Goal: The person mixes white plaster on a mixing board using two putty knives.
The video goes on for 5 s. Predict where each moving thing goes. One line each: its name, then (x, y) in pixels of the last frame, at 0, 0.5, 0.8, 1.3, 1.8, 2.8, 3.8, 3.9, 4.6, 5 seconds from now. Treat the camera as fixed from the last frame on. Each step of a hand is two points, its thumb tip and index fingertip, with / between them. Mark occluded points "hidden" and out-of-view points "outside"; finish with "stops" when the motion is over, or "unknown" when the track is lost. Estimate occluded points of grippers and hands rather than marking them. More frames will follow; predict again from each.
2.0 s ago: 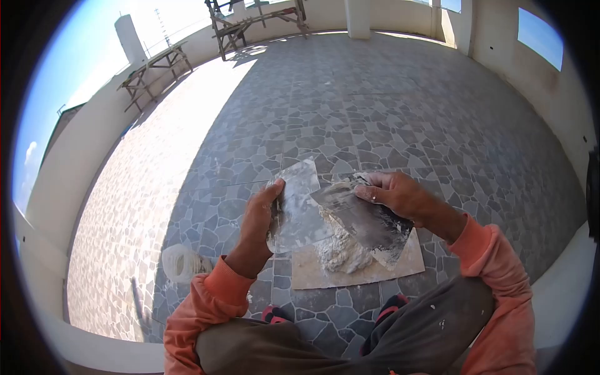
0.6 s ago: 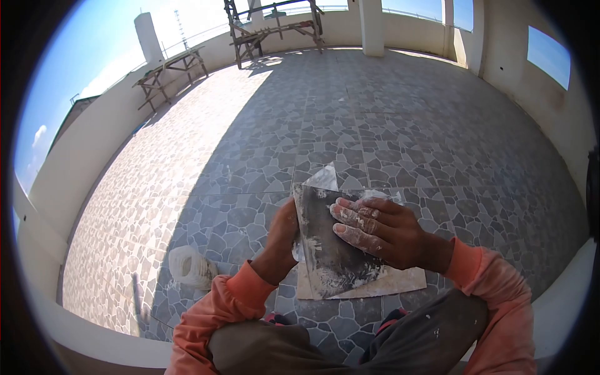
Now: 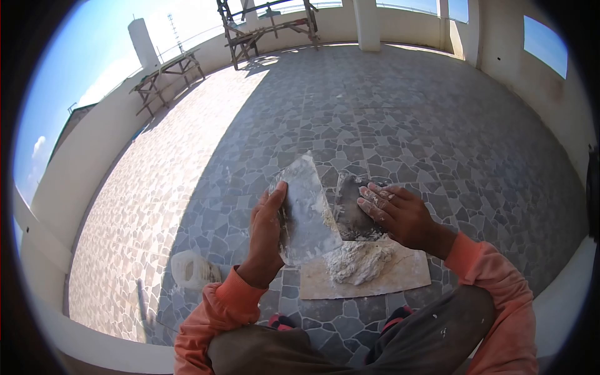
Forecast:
silver metal putty knife: (307, 212) (309, 207) (300, 210) (307, 217) (318, 222) (316, 219) (315, 226) (309, 218) (342, 241) (332, 233)
dark putty knife with black grip: (358, 208) (378, 174) (345, 232) (350, 213) (346, 198) (375, 183) (352, 195) (358, 186) (362, 184) (364, 193)
left hand: (281, 183)/(296, 185) (285, 188)/(301, 188) (285, 188)/(308, 186) (290, 191)/(297, 193) (294, 191)/(294, 190) (298, 196)/(314, 202) (298, 195)/(317, 198) (293, 190)/(312, 195) (326, 200)/(342, 208) (314, 201)/(330, 208)
right hand: (380, 215)/(364, 200) (380, 205)/(376, 188) (365, 237)/(341, 220) (369, 223)/(351, 206) (370, 213)/(356, 190) (391, 171)/(378, 170) (371, 214)/(348, 198) (379, 204)/(358, 185) (378, 167)/(359, 176) (373, 179)/(362, 186)

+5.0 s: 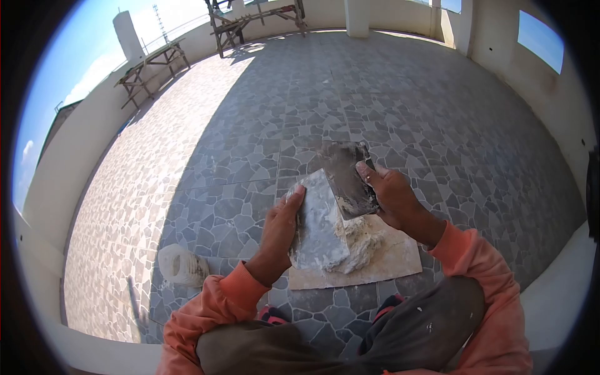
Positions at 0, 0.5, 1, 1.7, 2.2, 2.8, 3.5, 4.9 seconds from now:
silver metal putty knife: (318, 222) (296, 198) (292, 169) (307, 199) (316, 195) (303, 185) (331, 213) (301, 211)
dark putty knife with black grip: (352, 179) (360, 158) (351, 114) (327, 171) (329, 178) (335, 216) (347, 210) (348, 217)
left hand: (297, 189)/(315, 196) (270, 166)/(280, 171) (289, 144)/(289, 152) (298, 177)/(303, 184) (305, 170)/(309, 177) (288, 167)/(290, 172) (331, 191)/(324, 187) (299, 209)/(300, 203)
right hand: (361, 164)/(350, 172) (375, 166)/(375, 153) (352, 103)/(354, 106) (340, 172)/(331, 166) (350, 183)/(337, 178) (354, 214)/(340, 211) (350, 204)/(355, 206) (362, 216)/(353, 214)

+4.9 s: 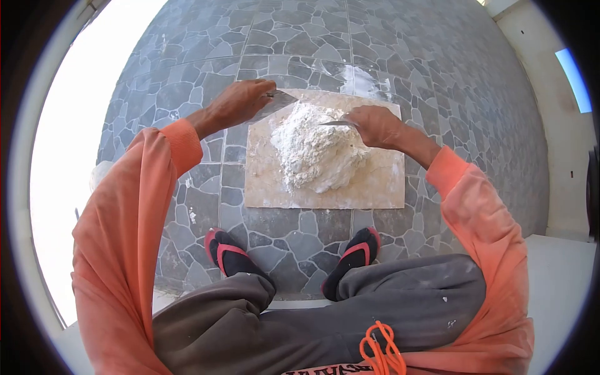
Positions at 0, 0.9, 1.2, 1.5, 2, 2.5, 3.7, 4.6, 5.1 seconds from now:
silver metal putty knife: (273, 105) (241, 139) (239, 140) (234, 139) (240, 141) (241, 145) (240, 174) (242, 191) (243, 186)
dark putty knife with black grip: (339, 124) (341, 136) (346, 137) (343, 138) (338, 139) (331, 123) (324, 137) (318, 113) (328, 125)
left hand: (270, 101)/(272, 93) (239, 133)/(242, 129) (233, 132)/(237, 132) (228, 131)/(233, 131) (235, 133)/(239, 132) (233, 138)/(239, 138) (243, 163)/(245, 158) (244, 178)/(246, 170) (247, 175)/(254, 165)
right hand: (361, 128)/(348, 121) (352, 146)/(350, 146) (353, 151)/(355, 149) (355, 142)/(356, 142) (345, 154)/(346, 152) (336, 137)/(336, 136) (329, 148)/(333, 148) (330, 120)/(328, 122) (343, 132)/(340, 134)

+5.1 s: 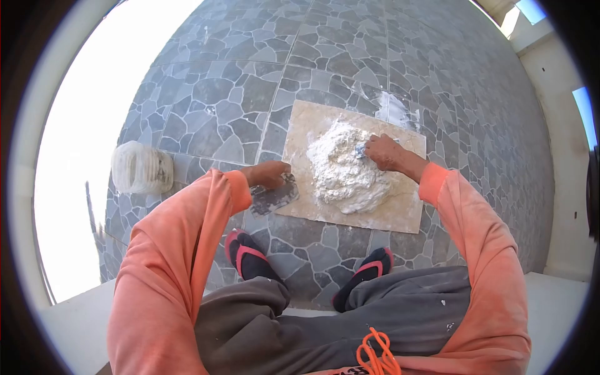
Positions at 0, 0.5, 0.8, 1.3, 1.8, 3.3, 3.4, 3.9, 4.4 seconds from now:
silver metal putty knife: (275, 193) (278, 194) (276, 194) (269, 183) (272, 180) (273, 180) (273, 183) (273, 188) (270, 191)
dark putty knife with black grip: (364, 148) (374, 150) (400, 174) (354, 177) (343, 168) (356, 169) (364, 164) (365, 167) (357, 161)
left hand: (281, 183)/(288, 175) (282, 183)/(282, 174) (280, 184)/(282, 174) (272, 170)/(277, 161) (275, 166)/(279, 156) (276, 166)/(279, 157) (276, 169)/(280, 159) (273, 176)/(272, 163) (267, 179)/(264, 167)
right hand: (377, 157)/(373, 158) (387, 160)/(380, 159) (396, 165)/(401, 166) (351, 159)/(356, 164) (343, 148)/(347, 151) (353, 151)/(361, 155) (363, 143)/(371, 149) (359, 149)/(364, 157) (378, 163)/(374, 162)

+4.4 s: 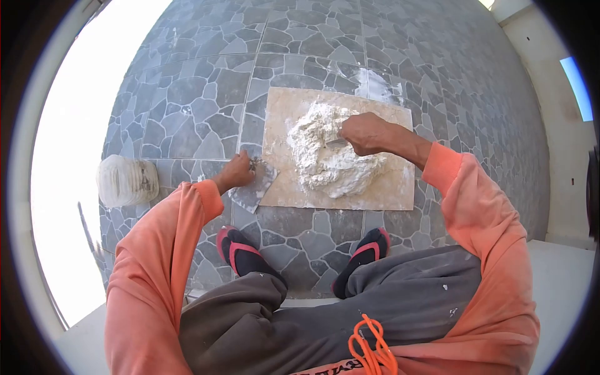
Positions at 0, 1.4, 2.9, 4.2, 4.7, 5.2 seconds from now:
silver metal putty knife: (252, 184) (260, 202) stops
dark putty knife with black grip: (337, 142) (342, 126) (372, 133) (385, 129) stops
translucent plastic water container: (127, 181) (127, 181) (137, 174) (361, 177) (376, 174) (378, 174)
left hand: (249, 171)/(244, 160) (148, 146)/(134, 129) (128, 183)/(125, 184) (301, 182)/(287, 166) (314, 177)/(300, 161) (315, 177)/(301, 160)
right hand: (360, 141)/(356, 141) (347, 141)/(351, 140) (389, 139)/(383, 139) (402, 132)/(397, 130) stops

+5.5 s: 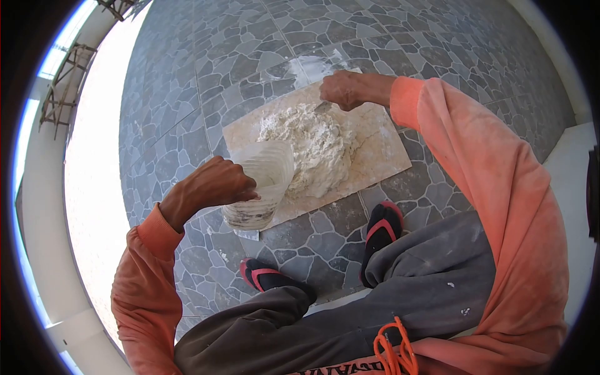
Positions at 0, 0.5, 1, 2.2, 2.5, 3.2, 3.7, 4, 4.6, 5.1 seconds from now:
dark putty knife with black grip: (322, 107) (322, 107) (322, 107) (321, 109) (322, 109) (321, 110) (314, 111) (312, 120) (302, 112) (304, 128)
translucent plastic water container: (259, 185) (258, 185) (258, 185) (247, 188) (248, 188) (251, 183) (197, 166) (170, 174) (159, 203) (160, 206)
left hand: (255, 199)/(238, 191) (253, 198)/(238, 192) (251, 199)/(237, 191) (240, 203)/(226, 196) (240, 202)/(226, 196) (240, 199)/(227, 195) (185, 174)/(179, 178) (159, 177)/(155, 187) (150, 224)/(147, 228) (152, 230)/(151, 232)
right hand: (339, 98)/(334, 98) (339, 99)/(334, 97) (339, 100)/(334, 97) (337, 98)/(334, 99) (338, 98)/(335, 100) (336, 102)/(334, 100) (330, 114)/(330, 109) (323, 126)/(322, 121) (316, 108)/(315, 107) (321, 129)/(318, 125)

